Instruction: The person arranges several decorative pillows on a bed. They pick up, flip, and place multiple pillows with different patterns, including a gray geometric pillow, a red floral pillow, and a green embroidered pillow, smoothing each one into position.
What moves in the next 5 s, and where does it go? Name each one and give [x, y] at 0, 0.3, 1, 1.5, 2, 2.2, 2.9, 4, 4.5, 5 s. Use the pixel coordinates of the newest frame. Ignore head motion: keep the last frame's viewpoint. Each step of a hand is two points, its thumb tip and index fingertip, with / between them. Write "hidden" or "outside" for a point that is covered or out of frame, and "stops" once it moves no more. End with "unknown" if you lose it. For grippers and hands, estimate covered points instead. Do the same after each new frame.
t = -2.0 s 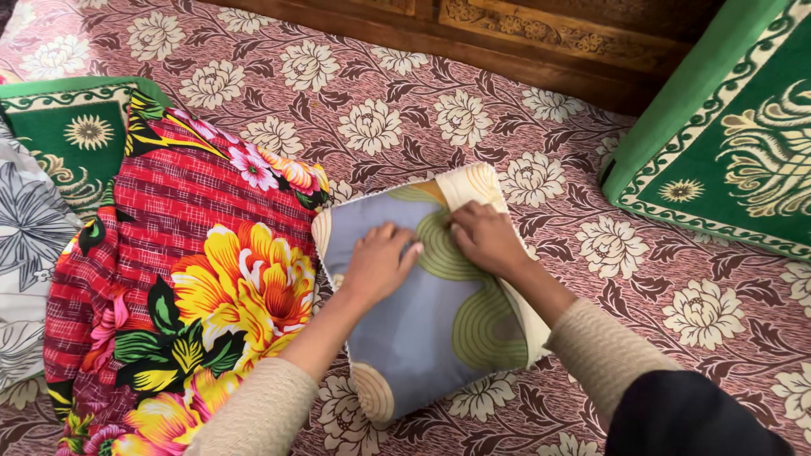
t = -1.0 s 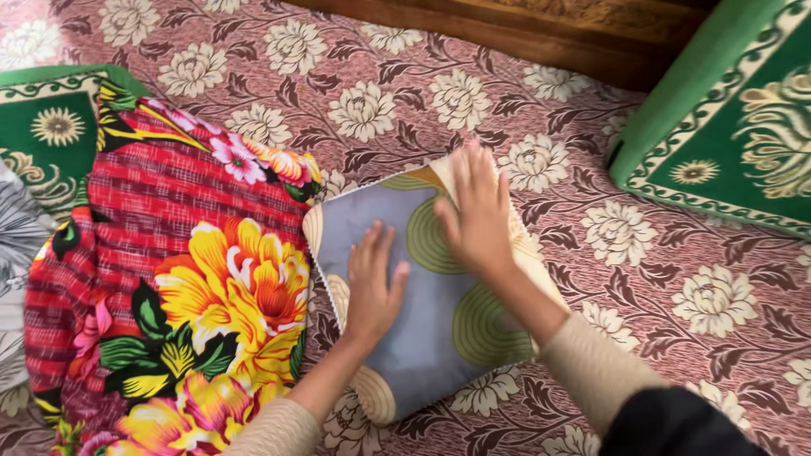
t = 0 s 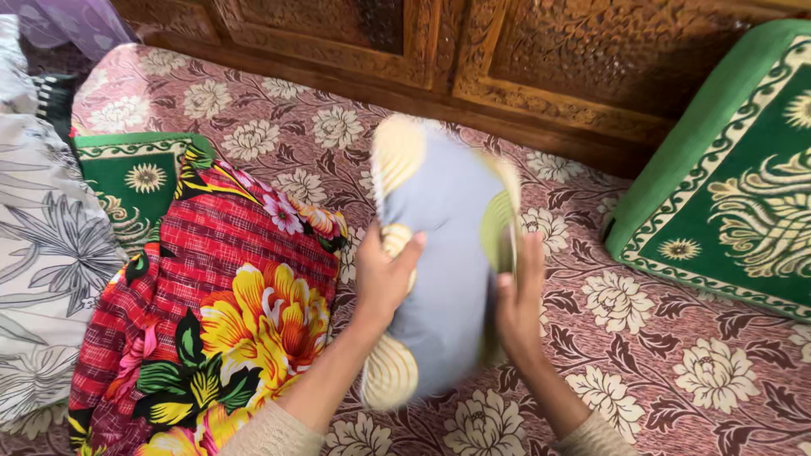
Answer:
gray geometric pillow: [438, 263] [461, 269] [427, 322] [431, 319] [431, 333] [441, 330] [454, 343] [437, 300] [430, 294] [432, 286]
left hand: [423, 241]/[403, 226] [461, 313]/[494, 296] [351, 308]/[333, 281] [345, 311]/[328, 293] [350, 264]/[338, 256] [362, 220]/[356, 224] [364, 239]/[365, 250] [342, 380]/[332, 395] [387, 321]/[366, 270] [418, 342]/[409, 314]
right hand: [506, 273]/[527, 237] [638, 276]/[632, 258] [452, 265]/[468, 223] [398, 292]/[415, 244] [559, 273]/[569, 267] [574, 266]/[560, 279] [600, 297]/[591, 301] [555, 368]/[543, 387] [510, 285]/[537, 258] [463, 300]/[475, 284]

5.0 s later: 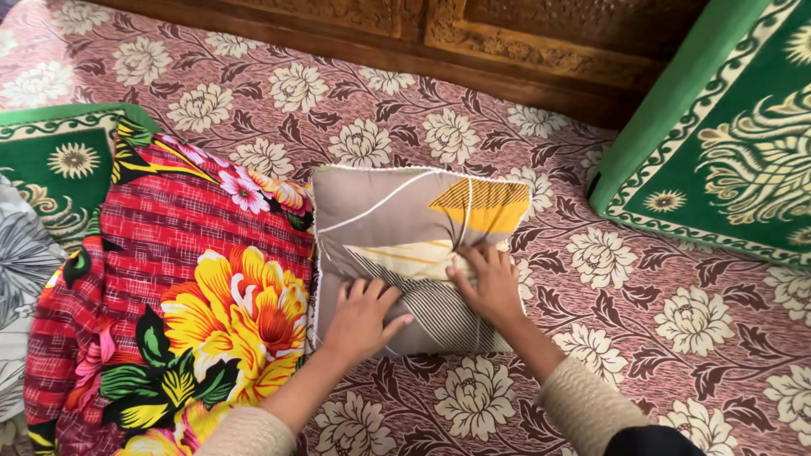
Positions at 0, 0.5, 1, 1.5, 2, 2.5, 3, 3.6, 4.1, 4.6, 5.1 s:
gray geometric pillow: [418, 260] [419, 241] [426, 256] [486, 122] [545, 39] [557, 37] [570, 23] [564, 60] stops
red floral pillow: [177, 304] [177, 304] [177, 304] [177, 304] [177, 304] [177, 304] [177, 304] [177, 304] [228, 343] [241, 342] [311, 224]
left hand: [411, 318]/[398, 291] [406, 278]/[393, 255] [343, 240]/[308, 249] [409, 155]/[372, 138] [456, 79]/[431, 56] [466, 72]/[439, 50] [483, 62]/[448, 38] [364, 208]/[331, 162] [152, 306]/[87, 305] [182, 308]/[168, 300] [193, 250]/[193, 231]
right hand: [451, 270]/[461, 251] [441, 257]/[446, 223] [529, 243]/[525, 214] [561, 155]/[562, 141] [602, 102]/[613, 83] [605, 104]/[620, 86] [608, 108]/[632, 107] [421, 187]/[415, 141] [300, 300]/[297, 259] [296, 318]/[314, 290] [504, 203]/[486, 192]

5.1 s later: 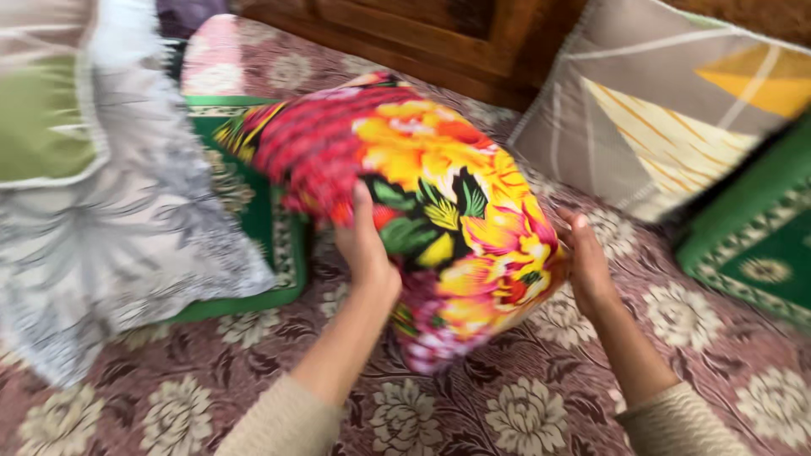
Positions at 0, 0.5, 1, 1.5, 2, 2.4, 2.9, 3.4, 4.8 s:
red floral pillow: [412, 209] [447, 307] [490, 324] [488, 345] [498, 247] [476, 247] [445, 263] [453, 302] [431, 306]
left hand: [359, 195]/[350, 186] [378, 302]/[373, 320] [355, 261]/[348, 264] [368, 229]/[365, 236] [359, 138]/[356, 135] [328, 273]/[331, 259] [314, 333]/[326, 301] [312, 379]/[318, 352] [615, 325]/[590, 329]
right hand: [579, 220]/[560, 213] [622, 321]/[635, 318] [671, 326]/[668, 323] [680, 313]/[642, 317] [747, 248]/[737, 243] [652, 340]/[644, 320] [549, 345]/[570, 338] [565, 422]/[583, 399] [607, 263]/[594, 267]

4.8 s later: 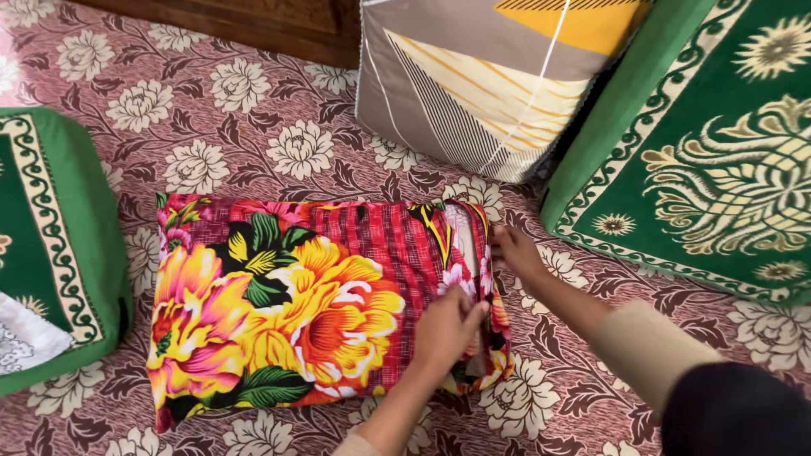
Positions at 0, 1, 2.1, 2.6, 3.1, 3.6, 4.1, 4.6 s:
red floral pillow: [323, 304] [342, 299] [354, 291] [344, 294] [338, 297] [337, 291] [359, 285] [387, 267]
left hand: [483, 306]/[463, 312] [497, 261]/[502, 250] [460, 275]/[454, 265] [496, 279]/[492, 270] [159, 369]/[125, 393] [177, 378]/[152, 386] [224, 286]/[225, 276] [146, 301]/[152, 282]
right hand: [498, 229]/[493, 233] [502, 232]/[502, 243] [461, 263]/[482, 243] [483, 275]/[483, 261] [405, 196]/[423, 179] [414, 219]/[418, 202] [498, 253]/[505, 245] [542, 187]/[530, 185]

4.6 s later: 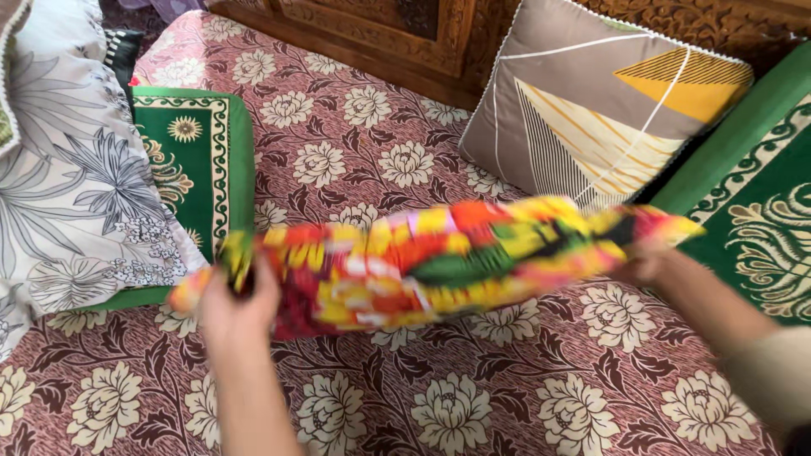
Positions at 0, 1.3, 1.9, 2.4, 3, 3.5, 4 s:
red floral pillow: [431, 266] [415, 308] [421, 317] [412, 302] [394, 154] [407, 256] [398, 265]
left hand: [223, 250]/[231, 235] [258, 320]/[242, 317] [270, 206]/[273, 216] [275, 203]/[274, 213] [195, 117]/[204, 114] [281, 303]/[276, 297] [271, 348]/[270, 333]
right hand: [585, 223]/[572, 220] [584, 329]/[579, 344] [592, 224]/[592, 239] [552, 211]/[557, 228] [654, 124]/[641, 122] [542, 302]/[547, 295] [512, 348]/[522, 348]

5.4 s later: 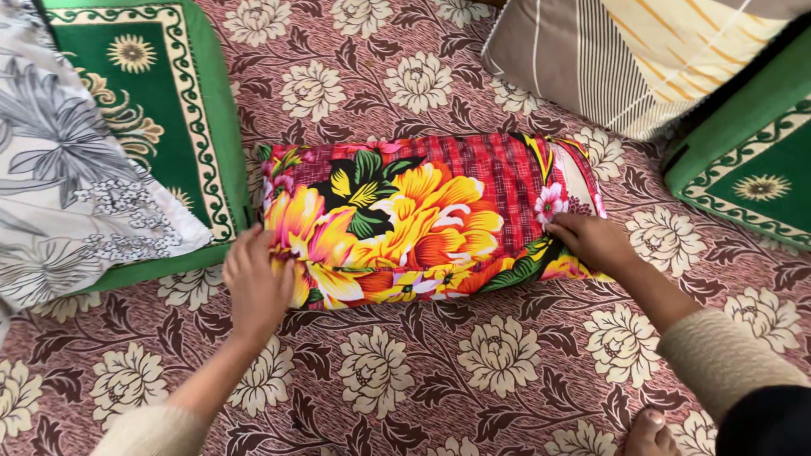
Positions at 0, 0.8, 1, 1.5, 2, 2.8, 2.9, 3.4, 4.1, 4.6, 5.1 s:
red floral pillow: [433, 222] [432, 228] [435, 220] [443, 193] [423, 295] [452, 298] [452, 293] [475, 286] [442, 285] [441, 310] [433, 305]
left hand: [296, 265]/[275, 248] [390, 286]/[414, 255] [355, 300]/[387, 267] [272, 212]/[287, 179] [296, 227]/[292, 229] [595, 202]/[577, 196] [593, 201]/[578, 198] [591, 184]/[569, 179] [557, 191]/[529, 165] [337, 217]/[295, 199] [318, 240]/[272, 237]
right hand: [549, 230]/[552, 224] [527, 305]/[487, 278] [538, 279]/[519, 243] [613, 177]/[592, 153] [512, 197]/[526, 186] [638, 296]/[633, 307] [648, 297]/[634, 315] [608, 222]/[626, 200] [581, 238]/[601, 224] [550, 223]/[568, 203] [544, 207]/[558, 196]

